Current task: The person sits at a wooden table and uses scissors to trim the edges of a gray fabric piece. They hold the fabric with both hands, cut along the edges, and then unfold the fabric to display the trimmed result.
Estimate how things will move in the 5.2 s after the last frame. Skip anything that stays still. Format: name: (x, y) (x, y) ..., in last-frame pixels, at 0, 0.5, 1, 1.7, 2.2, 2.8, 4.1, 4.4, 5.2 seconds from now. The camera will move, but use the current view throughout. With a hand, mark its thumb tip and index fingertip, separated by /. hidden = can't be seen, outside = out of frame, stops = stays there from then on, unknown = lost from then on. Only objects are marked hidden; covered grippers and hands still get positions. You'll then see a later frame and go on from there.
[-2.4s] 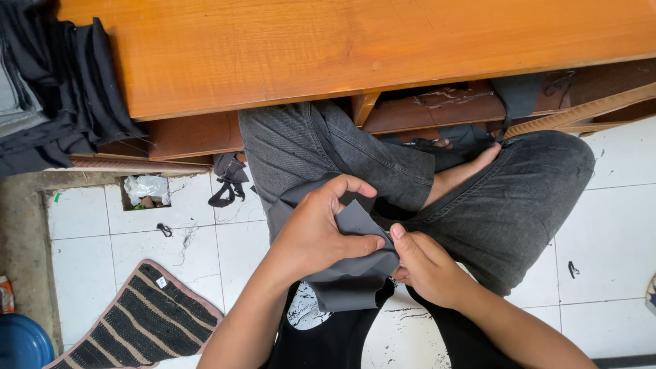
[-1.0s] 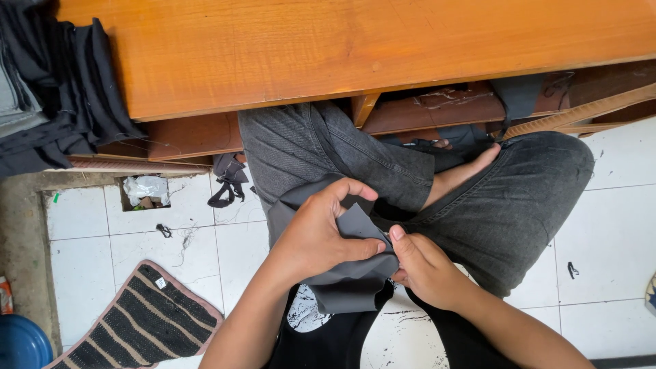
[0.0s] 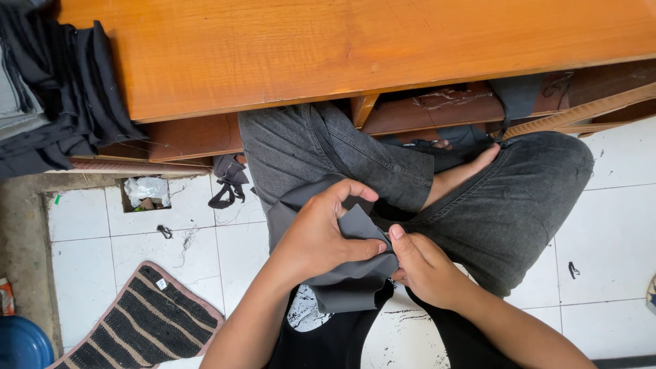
gray fabric piece: (350, 268) (349, 267) (349, 267) (348, 268) (347, 267) (344, 258) (278, 193) outside (303, 110)
small black and white thread snips: (392, 244) (390, 243) (390, 243) (390, 243) (389, 243) (412, 236) (568, 144) hidden (559, 177)
left hand: (381, 245)/(375, 204) (380, 245)/(375, 203) (381, 245)/(374, 205) (380, 246)/(376, 205) (381, 246)/(374, 206) (368, 235)/(360, 180) (63, 125)/(32, 116) unknown
right hand: (392, 227)/(411, 265) (390, 226)/(412, 265) (390, 227)/(404, 271) (390, 226)/(409, 266) (389, 227)/(407, 263) (371, 260)/(412, 247) (485, 169)/(555, 175) unknown

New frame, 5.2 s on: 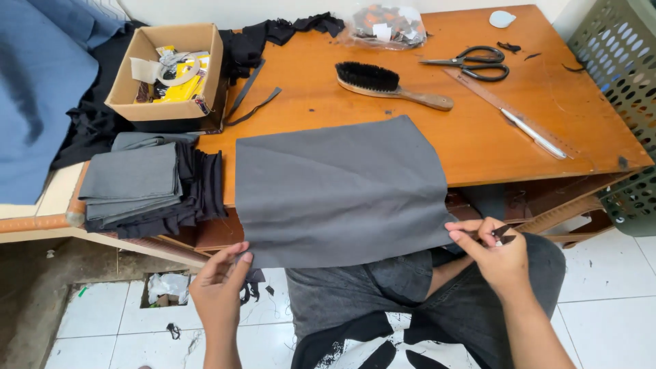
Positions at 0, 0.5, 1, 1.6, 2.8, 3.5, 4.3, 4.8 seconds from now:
gray fabric piece: (340, 195) (332, 219) (352, 267) (478, 250) (497, 234) (348, 138) (338, 154) (339, 152)
small black and white thread snips: (500, 237) (460, 250) (476, 253) (622, 230) (645, 220) (497, 185) (472, 235) (460, 250)
left hand: (249, 257)/(240, 245) (249, 280)/(234, 264) (273, 311)/(275, 294) (405, 272)/(395, 257) (372, 233)/(369, 212) (246, 195)/(233, 175) (345, 251)/(335, 239) (419, 207)/(410, 215)
right hand: (456, 233)/(493, 249) (433, 252)/(453, 252) (451, 265)/(473, 260) (579, 234)/(610, 239) (616, 200)/outside (459, 186)/(493, 194) (439, 230)/(468, 246) (465, 230)/(452, 251)

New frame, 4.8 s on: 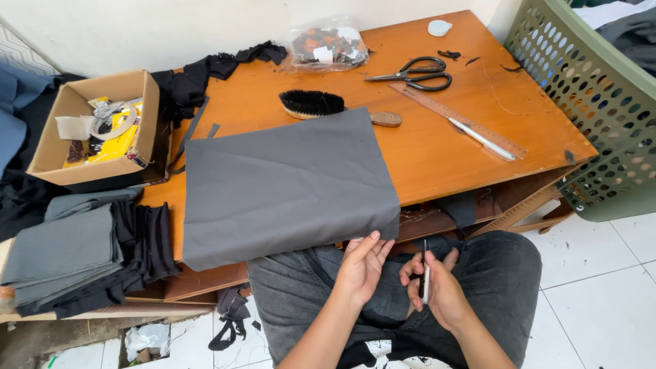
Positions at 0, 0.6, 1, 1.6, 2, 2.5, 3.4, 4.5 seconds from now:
gray fabric piece: (289, 189) (294, 191) (297, 190) (297, 189) (296, 192) (296, 191) (299, 191) (302, 190)
left hand: (378, 235)/(370, 244) (405, 245)/(402, 246) (405, 245)/(405, 250) (406, 250)/(409, 258) (408, 248)/(408, 264) (408, 252)/(408, 258) (411, 252)/(410, 265) (411, 251)/(409, 266)
right hand: (427, 251)/(418, 274) (425, 256)/(411, 283) stops

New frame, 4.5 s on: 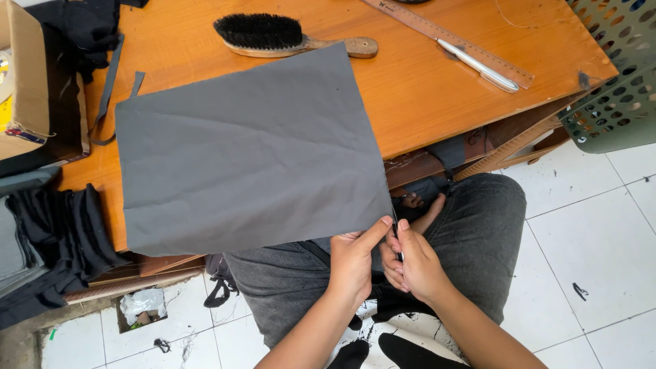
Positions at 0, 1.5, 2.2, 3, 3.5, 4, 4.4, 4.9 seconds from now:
left hand: (391, 218)/(389, 237) (387, 217)/(389, 241) (395, 222)/(395, 223) (394, 222)/(396, 227) (396, 223)/(398, 231) (396, 228)/(397, 236) stops

